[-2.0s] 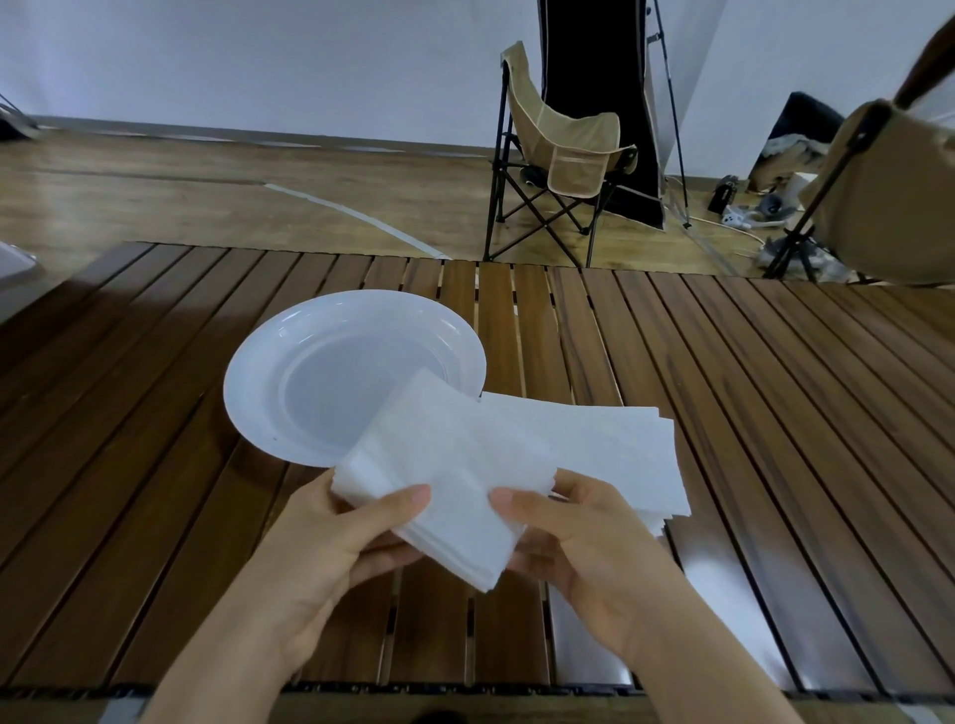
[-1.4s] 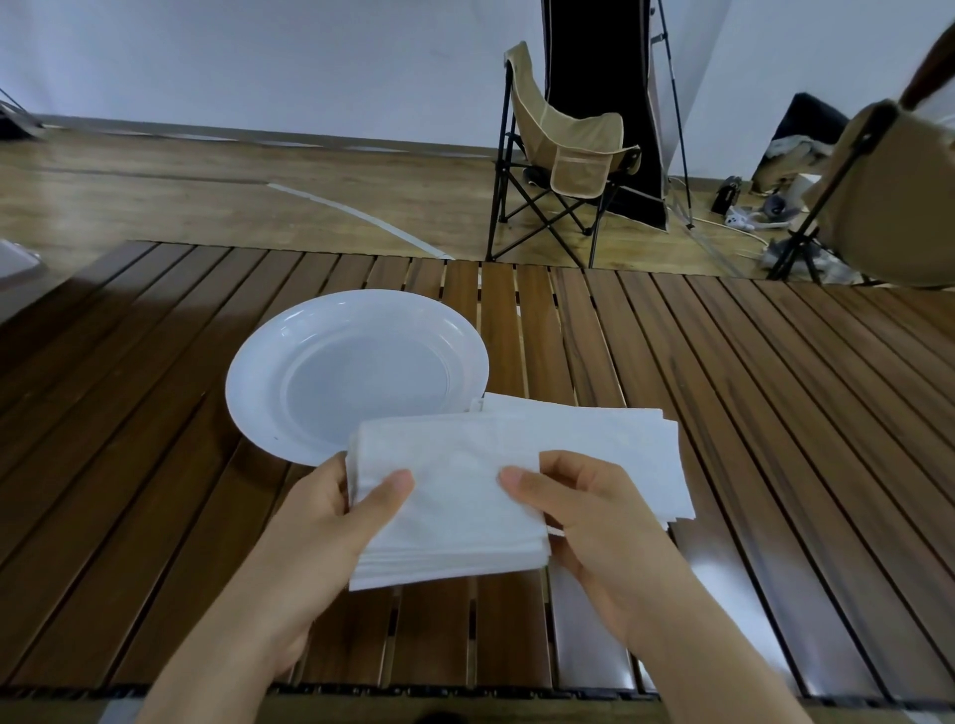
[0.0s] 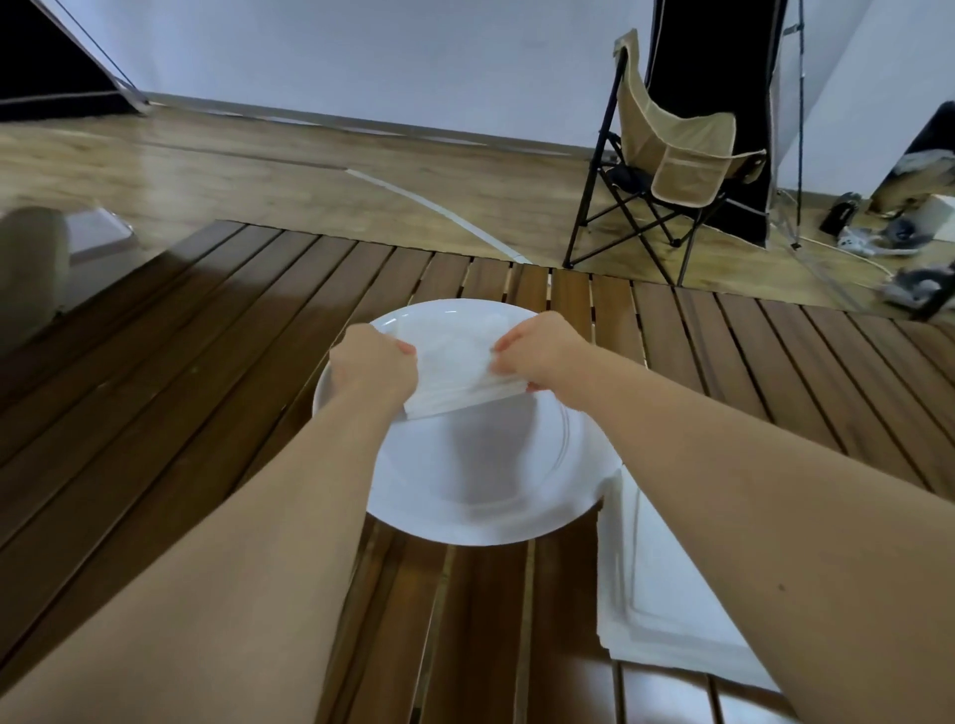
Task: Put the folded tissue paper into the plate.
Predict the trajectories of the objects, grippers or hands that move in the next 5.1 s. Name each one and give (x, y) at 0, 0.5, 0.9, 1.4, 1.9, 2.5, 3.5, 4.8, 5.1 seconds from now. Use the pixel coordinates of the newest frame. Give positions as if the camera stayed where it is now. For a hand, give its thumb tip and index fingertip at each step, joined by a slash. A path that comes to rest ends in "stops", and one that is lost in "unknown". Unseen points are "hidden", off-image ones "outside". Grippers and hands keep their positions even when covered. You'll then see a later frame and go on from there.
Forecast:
large white tissue stack: (689, 582) (689, 582) (689, 582) (700, 550) (704, 548) (709, 584) (701, 576) (701, 587) (697, 591)
right hand: (496, 365)/(498, 353) (567, 356)/(545, 348) (647, 415)/(625, 401) (820, 581)/(800, 542) (799, 590)/(847, 536) (825, 602)/(821, 592) (854, 715)/(811, 548) (895, 526)/(793, 525) (893, 521)/(795, 531)

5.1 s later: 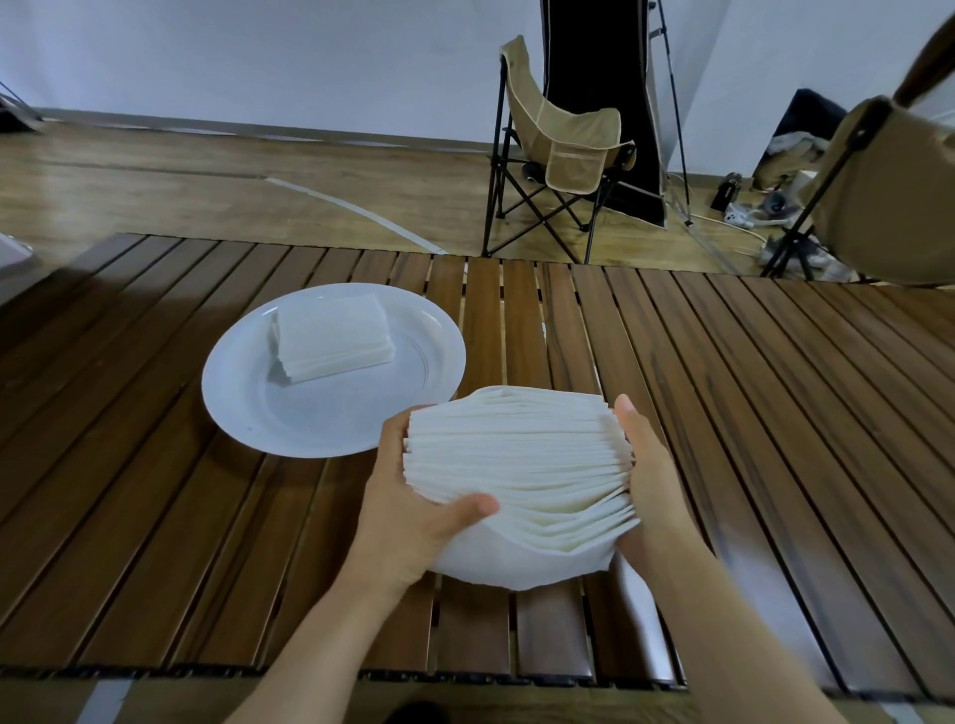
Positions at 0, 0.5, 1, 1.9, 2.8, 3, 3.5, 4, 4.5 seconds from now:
large white tissue stack: (519, 481) (495, 458) (498, 462) (514, 468) (511, 458) (510, 456) (508, 455) (511, 459) (487, 446)
left hand: (505, 501)/(444, 407) (473, 490)/(431, 421) (471, 510)/(397, 387) (478, 518)/(413, 386) (479, 522)/(441, 424) (479, 507)/(440, 416) (486, 517)/(427, 394) (479, 498)/(446, 415) (438, 426)/(419, 400)
right hand: (610, 398)/(572, 422) (559, 468)/(558, 404) (547, 509)/(558, 416) (560, 512)/(562, 416) (558, 523)/(553, 431) (557, 510)/(555, 429) (550, 515)/(554, 417) (556, 506)/(552, 427) (544, 409)/(535, 406)

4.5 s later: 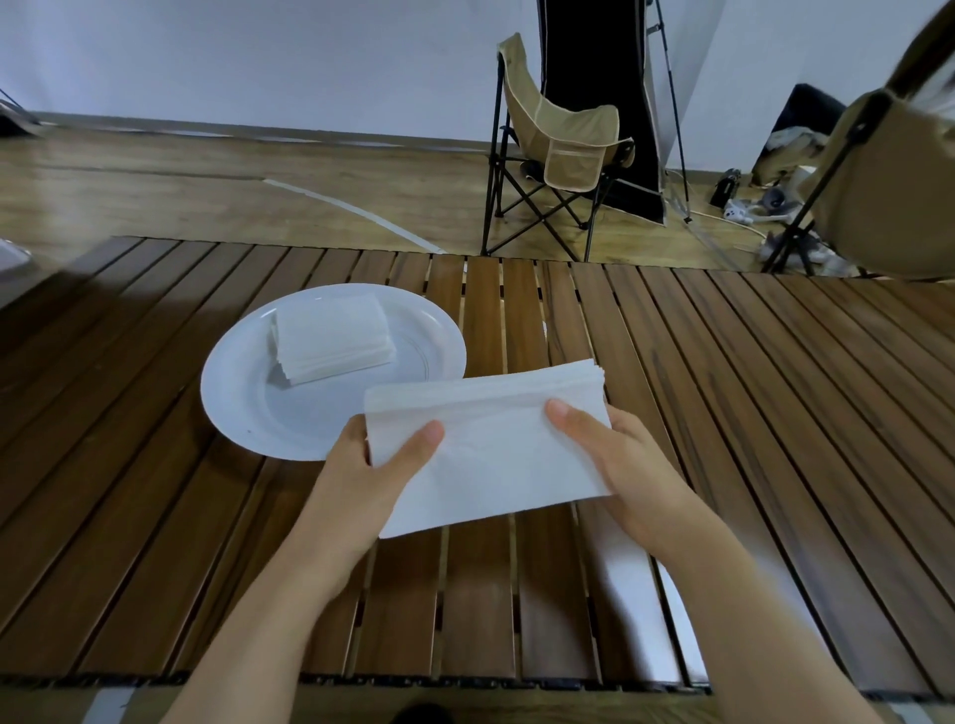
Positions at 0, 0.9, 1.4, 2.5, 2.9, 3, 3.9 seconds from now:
large white tissue stack: (489, 448) (382, 391) (550, 462) (552, 476) (553, 478) (553, 478) (550, 465)
round white plate: (333, 372) (371, 382) (535, 450) (555, 461) stops
left hand: (440, 428)/(420, 402) (325, 364)/(312, 385) (486, 418)/(458, 422) (500, 428)/(496, 392) (508, 426)/(488, 382) (508, 426)/(488, 383) (519, 408)/(513, 366)
right hand: (547, 410)/(537, 407) (460, 354)/(474, 356) (631, 435)/(645, 434) (600, 437)/(600, 400) (596, 434)/(606, 398) (598, 433)/(609, 397) (601, 426)/(630, 391)

